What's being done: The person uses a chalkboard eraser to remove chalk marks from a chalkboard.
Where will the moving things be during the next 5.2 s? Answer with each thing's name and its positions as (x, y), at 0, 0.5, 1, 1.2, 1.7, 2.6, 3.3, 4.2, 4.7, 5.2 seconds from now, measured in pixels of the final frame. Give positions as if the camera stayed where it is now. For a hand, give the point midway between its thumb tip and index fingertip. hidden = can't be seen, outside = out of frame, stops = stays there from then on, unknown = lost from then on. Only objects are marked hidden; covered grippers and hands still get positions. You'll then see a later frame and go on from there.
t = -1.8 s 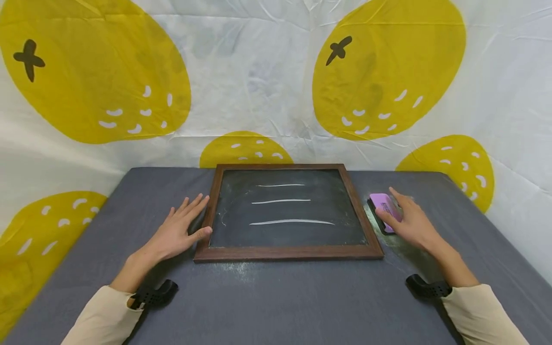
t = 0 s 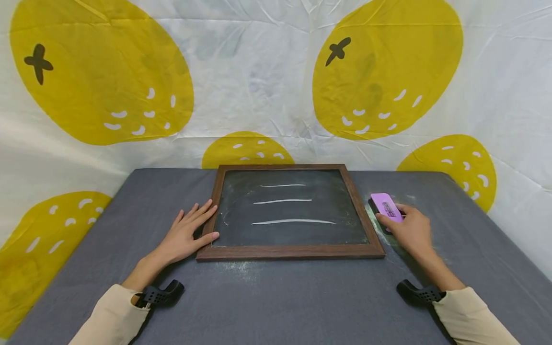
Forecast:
purple chalkboard eraser: (387, 211) (388, 205) (375, 192) (367, 189) (346, 185) (328, 184) (325, 182) (316, 181) (310, 182) (299, 182)
right hand: (393, 211) (395, 206) (383, 193) (374, 190) (354, 187) (335, 184) (332, 182) (323, 181) (316, 182) (305, 182)

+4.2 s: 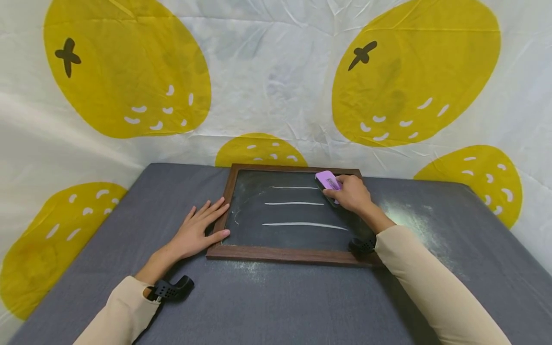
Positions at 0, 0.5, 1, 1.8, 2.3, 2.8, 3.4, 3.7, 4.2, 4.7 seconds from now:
purple chalkboard eraser: (329, 185) (323, 185) (312, 184) (294, 183) (282, 182) (271, 183) (271, 183) (287, 182) (321, 182) (339, 184)
right hand: (337, 185) (329, 186) (318, 185) (299, 184) (287, 187) (276, 188) (278, 186) (294, 183) (330, 182) (346, 184)

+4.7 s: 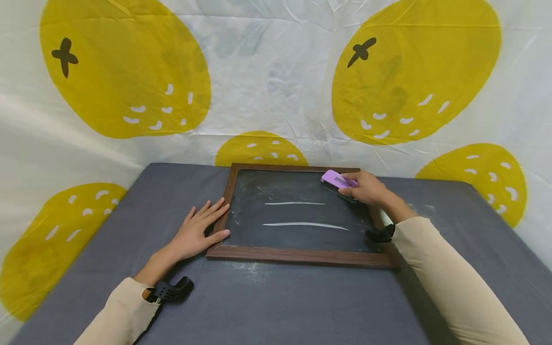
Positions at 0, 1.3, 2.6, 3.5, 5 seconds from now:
purple chalkboard eraser: (339, 183) (276, 180) (321, 185) (334, 195) (284, 195)
right hand: (346, 183) (283, 187) (329, 186) (339, 194) (289, 198)

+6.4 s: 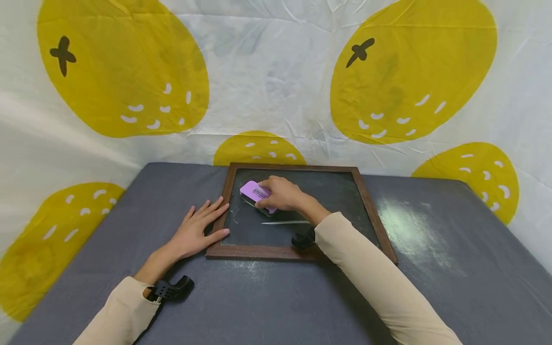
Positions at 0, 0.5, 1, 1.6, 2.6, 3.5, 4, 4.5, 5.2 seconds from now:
purple chalkboard eraser: (258, 196) (272, 196) (315, 192) (337, 190) (269, 192) (257, 205) (279, 196) (342, 205) (346, 212)
right hand: (261, 195) (276, 195) (318, 190) (341, 190) (272, 191) (262, 207) (285, 199) (346, 204) (352, 213)

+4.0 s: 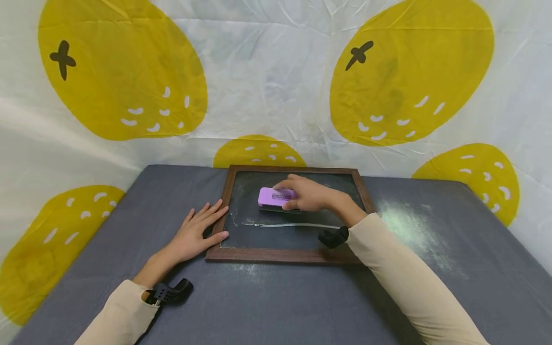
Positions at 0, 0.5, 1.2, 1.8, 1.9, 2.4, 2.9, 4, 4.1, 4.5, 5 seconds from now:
purple chalkboard eraser: (279, 199) (342, 208) (345, 215) (335, 215) (333, 215) (320, 216) (300, 214) (253, 212) (252, 212) (250, 217) (280, 212)
right hand: (284, 202) (346, 207) (351, 216) (341, 216) (340, 215) (326, 216) (305, 214) (258, 212) (256, 213) (254, 218) (283, 213)

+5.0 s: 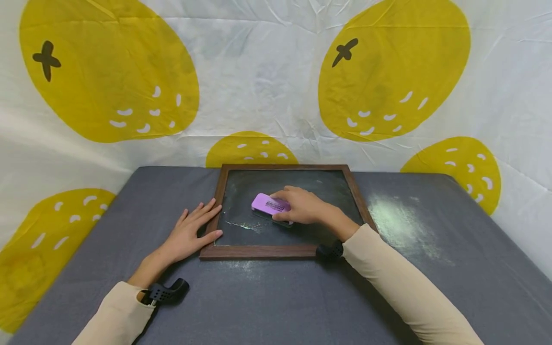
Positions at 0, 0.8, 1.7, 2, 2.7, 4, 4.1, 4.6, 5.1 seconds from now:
purple chalkboard eraser: (273, 208) (331, 207) (301, 213) (284, 213) (258, 217) (272, 231) (279, 231) (323, 230) (347, 231)
right hand: (277, 209) (336, 206) (307, 216) (292, 218) (265, 221) (276, 231) (283, 231) (327, 232) (352, 231)

